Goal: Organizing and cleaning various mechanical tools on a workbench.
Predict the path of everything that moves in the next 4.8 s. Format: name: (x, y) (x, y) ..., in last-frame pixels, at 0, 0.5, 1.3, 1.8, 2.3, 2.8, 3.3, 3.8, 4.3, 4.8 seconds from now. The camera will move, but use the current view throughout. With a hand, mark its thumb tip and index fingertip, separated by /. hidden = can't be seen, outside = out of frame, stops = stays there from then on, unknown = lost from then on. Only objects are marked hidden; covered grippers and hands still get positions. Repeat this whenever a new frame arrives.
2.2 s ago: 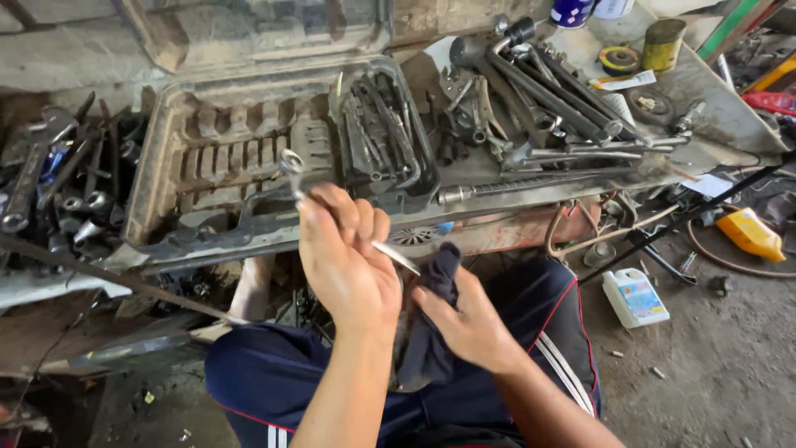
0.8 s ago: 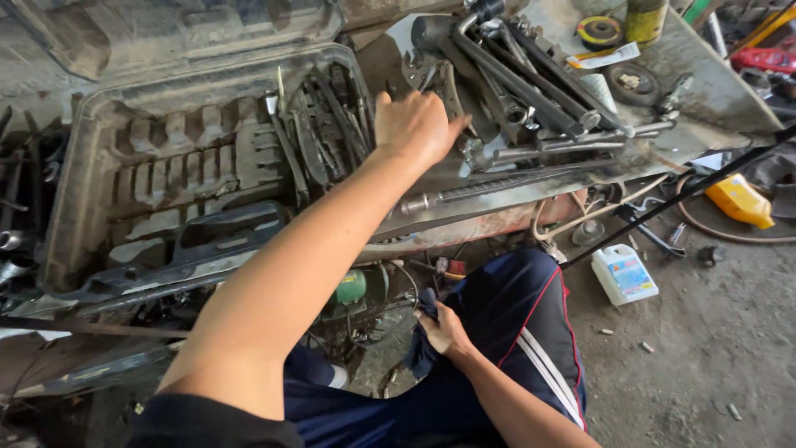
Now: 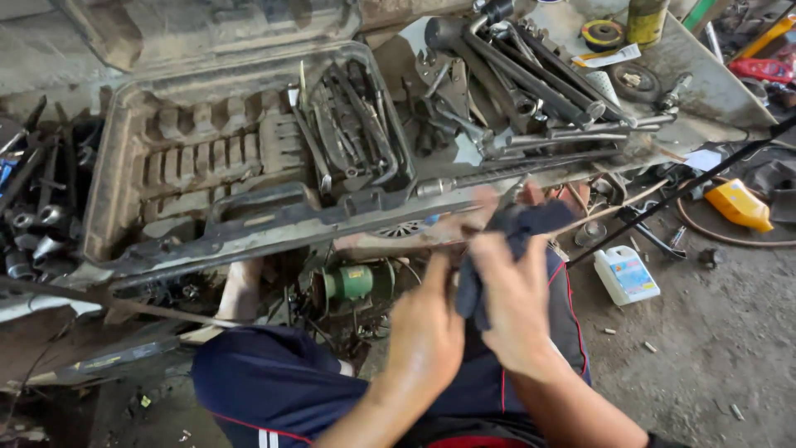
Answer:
dark blue cleaning rag: (498, 249) (456, 262) (453, 278) (439, 310) (441, 306) (443, 303) (440, 303) (442, 303) (483, 283) (443, 273)
silver combination wrench: (488, 224) (454, 233) (393, 228) (328, 142) hidden hidden hidden hidden hidden hidden
small thin wrench: hidden hidden hidden hidden hidden hidden hidden (446, 83) (449, 198) (422, 267)
left hand: (442, 298)/(450, 267) (431, 310)/(417, 262) (395, 211)/(424, 199) (304, 99)/(301, 97) (409, 85)/(415, 72) (446, 110)/(446, 113) (464, 103)/(445, 106) (458, 105)/(456, 102) (446, 215)/(459, 231) (423, 296)/(426, 295)
right hand: (515, 229)/(536, 185) (448, 233)/(436, 231) (423, 268)/(419, 277) (430, 300)/(437, 301) (434, 298)/(440, 295) (436, 300)/(439, 291) (437, 301)/(441, 291) (438, 297)/(442, 291) (531, 252)/(503, 245) (451, 242)/(442, 244)

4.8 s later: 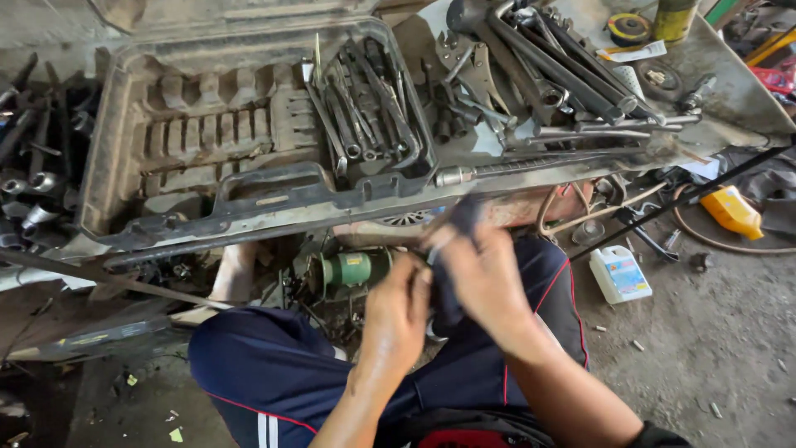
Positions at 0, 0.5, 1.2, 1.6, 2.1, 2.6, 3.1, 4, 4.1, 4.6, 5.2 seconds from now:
dark blue cleaning rag: (450, 261) (443, 281) (433, 302) (437, 306) (435, 306) (461, 256) (455, 264) (428, 289) (424, 279) (444, 289) (438, 305)
small thin wrench: (429, 255) (417, 263) (325, 105) hidden hidden hidden hidden hidden hidden hidden hidden
slim silver socket wrench: hidden hidden hidden hidden (496, 106) (447, 251) (456, 244) (411, 262) (405, 259) (338, 99) hidden
left hand: (430, 284)/(432, 283) (397, 265)/(400, 264) (306, 61)/(314, 53) (437, 91)/(440, 80) (509, 89)/(497, 109) (431, 272)/(422, 267) (422, 289)/(424, 287) (440, 235)/(448, 234) (416, 227)/(424, 231) (326, 52)/(334, 43) (401, 75)/(404, 53)
right hand: (459, 230)/(450, 232) (437, 262)/(428, 271) (430, 285)/(432, 292) (437, 290)/(433, 293) (435, 291)/(432, 294) (470, 234)/(448, 212) (448, 242)/(436, 248) (408, 319)/(416, 305) (410, 299)/(420, 291) (455, 256)/(439, 253) (441, 282)/(434, 285)

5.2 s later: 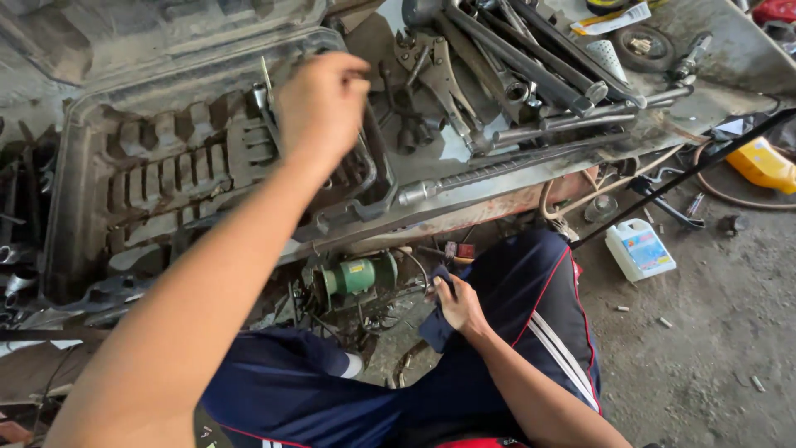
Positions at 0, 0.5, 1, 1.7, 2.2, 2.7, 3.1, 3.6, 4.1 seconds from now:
dark blue cleaning rag: (438, 309) (435, 312) (436, 309) (362, 292) (341, 211) (334, 130) (402, 258) (442, 255) (442, 324)
silver locking pliers: (442, 85) (439, 78) (441, 77) (360, 228) (356, 263) (354, 257) (353, 243) (411, 218) (396, 224)
left hand: (352, 85)/(351, 61) (461, 99)/(449, 65) (448, 90)/(453, 55) (357, 287)/(360, 238) (366, 320)/(371, 262) (376, 318)/(365, 259) (343, 309)/(381, 288) (412, 325)/(423, 308) (341, 294)/(354, 297)
right hand: (438, 284)/(433, 288) (430, 284)/(428, 289) (433, 284)/(429, 288) (456, 222)/(420, 179) (335, 158)/(312, 134) (324, 119)/(301, 84) (402, 208)/(374, 212) (403, 257)/(398, 225) (401, 330)/(395, 316)

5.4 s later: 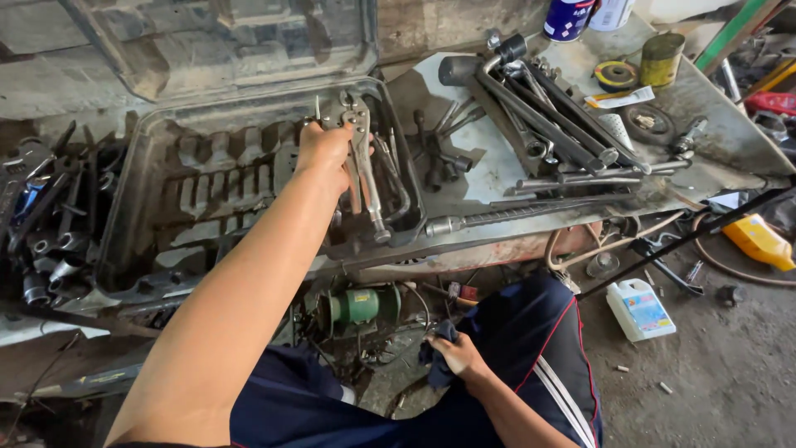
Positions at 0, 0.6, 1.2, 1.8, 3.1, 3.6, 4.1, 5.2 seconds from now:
dark blue cleaning rag: (439, 352) (434, 349) (433, 346) (435, 350) (452, 266) (470, 329) (450, 370) (593, 341)
L-shaped handle with black socket: (529, 112) (529, 112) (529, 112) (539, 115) (331, 417) (332, 347) (303, 361) (513, 398)
left hand: (350, 127)/(350, 124) (346, 118)/(345, 115) (391, 128)/(369, 94) (533, 115)/(531, 115) (355, 423)/(352, 409) (330, 327)/(333, 303) (322, 357)/(331, 330) outside
right hand: (432, 341)/(428, 344) (429, 334)/(427, 341) (424, 336)/(423, 345) (428, 336)/(426, 344) (428, 275)/(412, 177) (470, 282)/(447, 255) (439, 355)/(412, 341) (599, 282)/(590, 270)

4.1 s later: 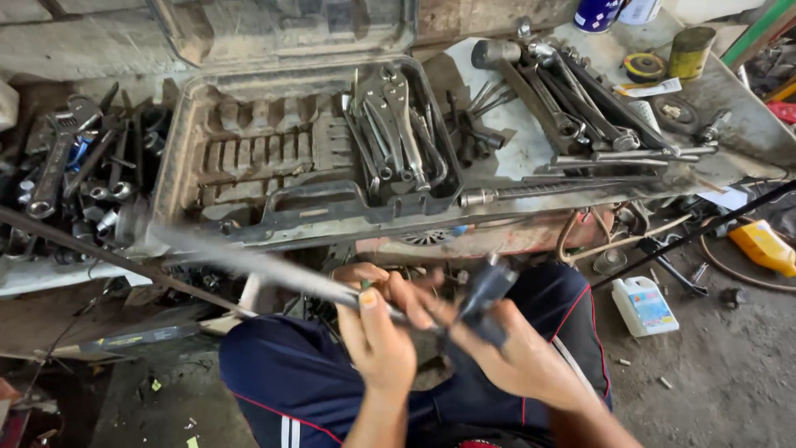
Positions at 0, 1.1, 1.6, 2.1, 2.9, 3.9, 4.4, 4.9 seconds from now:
dark blue cleaning rag: (479, 324) (618, 295) (543, 329) (519, 411) (441, 265) (388, 227) (426, 336) (435, 335)
L-shaped handle with black socket: (354, 296) (541, 343) (469, 364) (431, 384) (359, 140) stops
long steel L-shaped socket wrench: hidden hidden hidden hidden hidden (598, 91) (600, 93) (605, 73)
left hand: (374, 292)/(381, 271) (511, 425)/(480, 408) (436, 387)/(387, 392) (400, 378)/(375, 339) (317, 48)/(322, 56) (354, 89)/(348, 86) (592, 128)/(618, 120) (605, 85)/(619, 91)
right hand: (469, 310)/(444, 298) (626, 243)/(619, 232) (524, 320)/(519, 306) (495, 431)/(492, 412) (412, 248)/(396, 192) (409, 240)/(385, 192) (417, 333)/(413, 317) (428, 323)/(426, 314)

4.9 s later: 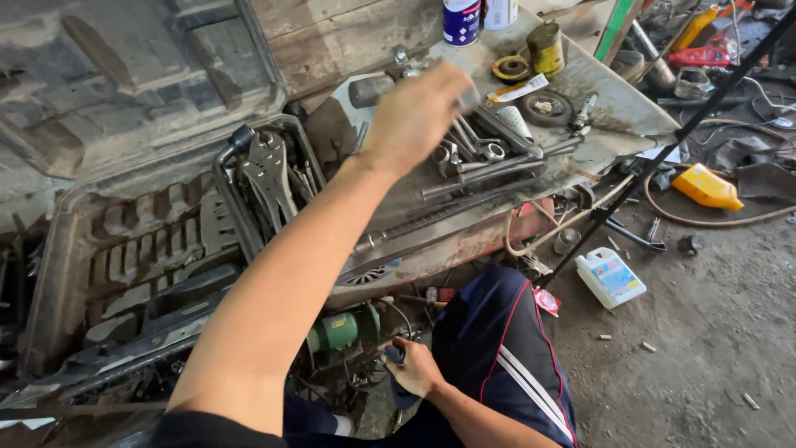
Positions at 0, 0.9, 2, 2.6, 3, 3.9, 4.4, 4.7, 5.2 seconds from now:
dark blue cleaning rag: (398, 371) (358, 313) (343, 380) (373, 345) (333, 389) (404, 366) (412, 353) (420, 351) (422, 347)
long steel L-shaped socket wrench: (445, 97) (357, 247) (281, 254) (217, 289) (238, 274) (234, 206) (240, 199) stops
large offset ring wrench: hidden hidden (421, 126) (421, 126) (421, 126) (421, 126) (421, 126) (429, 126) (381, 99)
left hand: (460, 103)/(477, 105) (343, 376)/(350, 344) (252, 396)/(258, 327) (208, 279)/(254, 243) (240, 237)/(267, 211) (250, 169)/(263, 178) (384, 145)/(395, 118) (440, 137)/(442, 140) (387, 106)/(394, 113)
right hand: (388, 361)/(385, 352) (348, 261)/(339, 221) (327, 353)/(319, 330) (345, 308)/(324, 312) (331, 354)/(335, 342) (405, 344)/(402, 330) (407, 339)/(409, 336) (413, 335)/(412, 334) (418, 336)/(415, 332)

